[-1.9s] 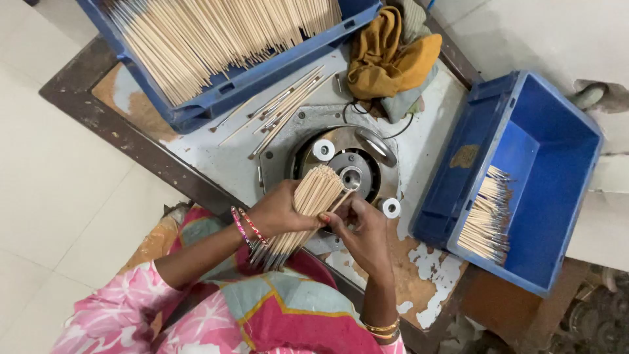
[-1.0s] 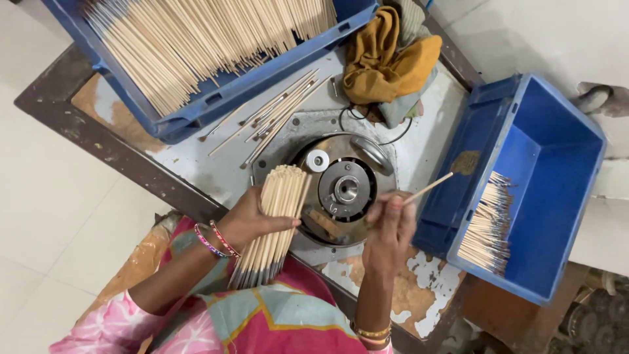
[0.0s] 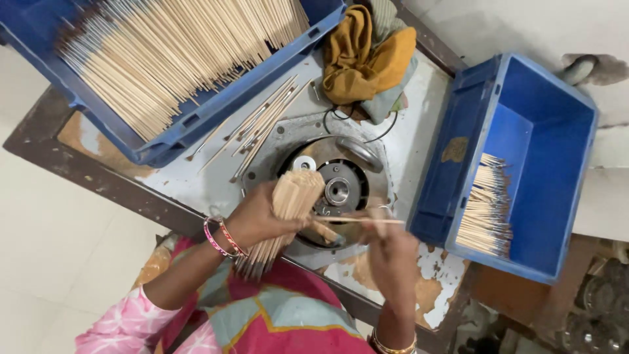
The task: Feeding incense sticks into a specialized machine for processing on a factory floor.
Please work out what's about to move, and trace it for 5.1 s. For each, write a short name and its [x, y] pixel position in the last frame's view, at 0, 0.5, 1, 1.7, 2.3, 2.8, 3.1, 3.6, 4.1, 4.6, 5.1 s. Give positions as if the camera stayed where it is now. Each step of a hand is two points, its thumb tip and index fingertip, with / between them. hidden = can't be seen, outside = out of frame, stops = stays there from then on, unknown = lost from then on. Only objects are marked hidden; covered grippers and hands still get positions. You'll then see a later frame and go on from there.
large bundle of wooden sticks with grey tips: [283, 221] [272, 228] [264, 233] [268, 231] [278, 220] [281, 217] [277, 226] [289, 216] [256, 234] [269, 226] [292, 217]
small bunch of wooden sticks: [378, 216] [393, 196] [360, 187] [358, 190] [412, 202] [352, 214] [361, 190] [326, 216] [351, 188] [356, 189] [326, 217]
left hand: [305, 225]/[305, 201] [295, 225]/[291, 207] [289, 222]/[288, 209] [292, 218]/[291, 200] [306, 215]/[295, 194] [305, 226]/[301, 200] [303, 222]/[299, 207] [309, 231]/[315, 206] [279, 223]/[279, 210] [295, 210]/[294, 193] [309, 234]/[314, 201]
right hand: [344, 224]/[348, 220] [358, 195]/[350, 196] [356, 196]/[362, 182] [360, 199]/[362, 182] [354, 205]/[353, 199] [360, 205]/[354, 196] [380, 203]/[378, 194] [341, 222]/[343, 212] [351, 196]/[352, 188] [365, 206]/[367, 193] [328, 227]/[326, 219]

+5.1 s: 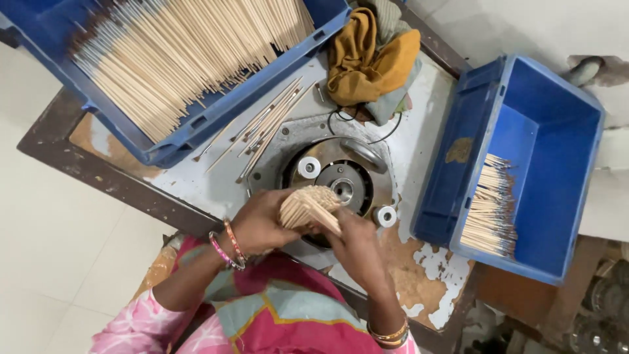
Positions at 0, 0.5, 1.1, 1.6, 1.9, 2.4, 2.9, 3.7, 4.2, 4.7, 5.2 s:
large bundle of wooden sticks with grey tips: [292, 218] [259, 233] [258, 229] [285, 221] [260, 233] [280, 227] [272, 234] [286, 219] [259, 232] [269, 234] [292, 217]
small bunch of wooden sticks: [326, 218] [349, 190] [349, 188] [404, 218] [347, 187] [407, 208] [339, 209] [315, 221] [345, 188] [352, 192] [321, 220]
left hand: [310, 235]/[313, 203] [278, 222]/[278, 209] [276, 212]/[276, 202] [310, 227]/[303, 203] [275, 221]/[278, 207] [303, 230]/[305, 212] [296, 236]/[298, 209] [308, 236]/[314, 203] [275, 223]/[276, 208] [292, 215]/[293, 205] [308, 235]/[313, 205]
right hand: [327, 228]/[326, 220] [350, 200]/[346, 192] [350, 199]/[356, 185] [362, 227]/[358, 214] [354, 200]/[357, 184] [382, 208]/[381, 207] [345, 208]/[340, 201] [325, 232]/[328, 216] [348, 202]/[346, 191] [365, 210]/[370, 188] [325, 234]/[329, 218]

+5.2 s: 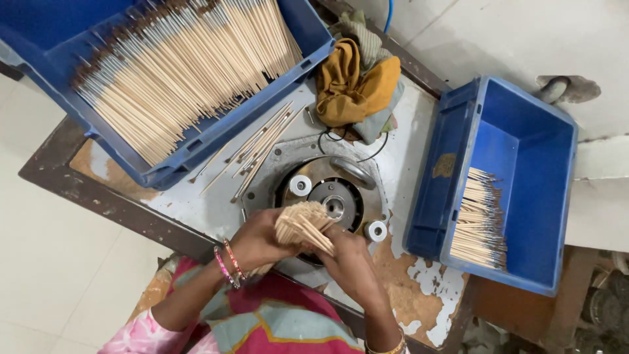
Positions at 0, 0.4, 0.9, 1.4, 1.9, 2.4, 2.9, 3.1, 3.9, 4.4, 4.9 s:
large bundle of wooden sticks with grey tips: [287, 234] [255, 253] [274, 242] [271, 251] [254, 250] [276, 241] [272, 250] [275, 240] [278, 237] [270, 249] [255, 253]
small bunch of wooden sticks: [314, 236] [338, 207] [387, 217] [341, 228] [337, 205] [391, 221] [342, 226] [385, 228] [379, 213] [327, 231] [334, 210]
left hand: [303, 251]/[307, 222] [272, 240]/[275, 230] [302, 238]/[298, 221] [293, 254]/[292, 238] [270, 235]/[271, 224] [297, 237]/[292, 217] [292, 252]/[294, 230] [301, 242]/[297, 223] [301, 238]/[296, 217] [287, 253]/[292, 229] [271, 245]/[274, 233]
right hand: [320, 250]/[323, 234] [346, 221]/[346, 210] [365, 222]/[365, 219] [339, 228]/[335, 215] [346, 217]/[349, 201] [368, 225]/[367, 224] [339, 224]/[338, 214] [345, 244]/[344, 228] [369, 220]/[372, 218] [332, 230]/[330, 214] [342, 221]/[345, 203]

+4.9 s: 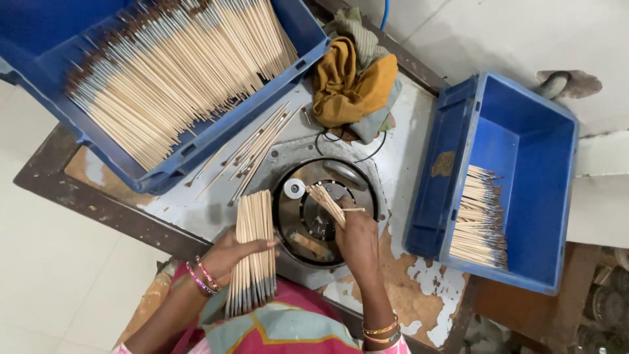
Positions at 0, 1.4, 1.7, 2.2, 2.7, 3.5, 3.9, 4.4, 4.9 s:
large bundle of wooden sticks with grey tips: [253, 253] [258, 255] [257, 251] [255, 248] [272, 238] [270, 236] [253, 250] [260, 254] [283, 238]
small bunch of wooden sticks: [331, 207] [333, 211] [355, 220] [335, 204] [363, 224] [392, 225] [339, 208] [337, 210] [322, 240]
left hand: [269, 244]/[271, 232] [277, 233]/[272, 225] [280, 253]/[278, 237] [272, 231]/[275, 222] [296, 240]/[296, 225] [293, 235]/[288, 215] [273, 245]/[273, 233] [279, 231]/[281, 226] [298, 255]/[303, 229]
right hand: [340, 218]/[343, 200] [344, 224]/[348, 204] [334, 217]/[337, 207] [342, 218]/[348, 202] [329, 243]/[338, 234] [353, 233]/[348, 210] [334, 218]/[340, 209] [346, 225]/[351, 199] [308, 253]/[315, 237]

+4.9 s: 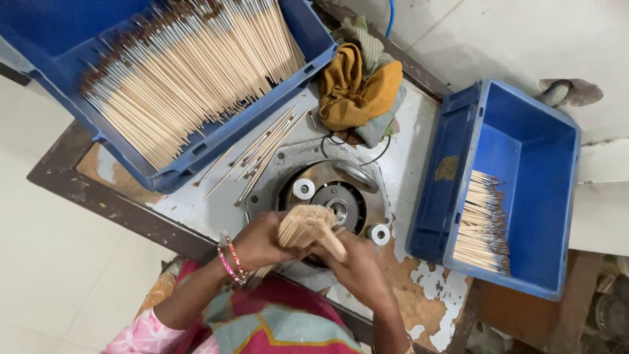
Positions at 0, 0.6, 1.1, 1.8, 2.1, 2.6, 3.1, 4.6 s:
large bundle of wooden sticks with grey tips: [290, 239] [265, 252] [261, 246] [267, 252] [269, 251] [265, 251] [286, 232] [251, 230]
small bunch of wooden sticks: [328, 241] [355, 228] [342, 205] [342, 210] [356, 226] [341, 209] [393, 224] [344, 208]
left hand: [304, 256]/[309, 230] [289, 253]/[288, 234] [278, 232]/[281, 226] [288, 234]/[286, 221] [290, 254]/[289, 234] [282, 239]/[285, 233] [307, 238]/[304, 213] [272, 222]/[269, 214]
right hand: [315, 254]/[321, 239] [338, 223]/[342, 211] [347, 223]/[355, 202] [352, 224]/[358, 200] [338, 219]/[344, 211] [345, 227]/[352, 209] [352, 237]/[349, 223] [351, 223]/[352, 210]

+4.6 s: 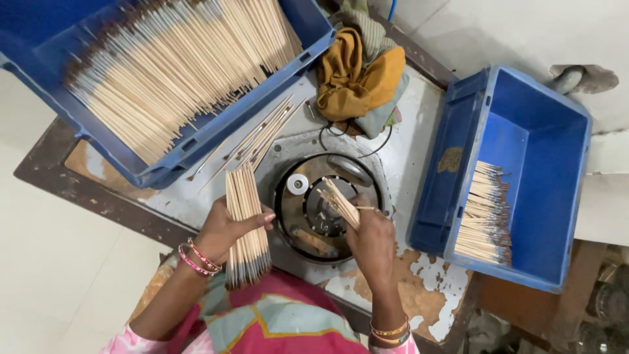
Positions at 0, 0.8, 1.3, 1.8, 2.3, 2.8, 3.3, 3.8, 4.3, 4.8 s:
large bundle of wooden sticks with grey tips: [247, 226] [259, 250] [261, 263] [258, 236] [251, 250] [271, 237] [267, 252] [255, 250] [271, 231] [270, 248]
small bunch of wooden sticks: [342, 205] [408, 292] [478, 239] [477, 252] stops
small bunch of wooden sticks: hidden hidden hidden [363, 234] [355, 210] [387, 240] [387, 221] [350, 208] [413, 239] [354, 234]
left hand: [268, 218]/[265, 210] [278, 239]/[277, 230] [279, 256]/[281, 242] [283, 229]/[274, 221] [269, 237]/[271, 231] [294, 234]/[289, 217] [288, 255]/[285, 234] [272, 241]/[277, 236] [293, 231]/[289, 217] [287, 254]/[289, 236]
right hand: [350, 218]/[351, 205] [396, 267]/[400, 267] [474, 229]/[477, 222] [374, 233]/[363, 232] [349, 205]/[348, 204] [371, 249]/[366, 243] [361, 217]/[349, 216] [349, 215]/[348, 209] [378, 230]/[367, 227] [352, 226]/[345, 225]

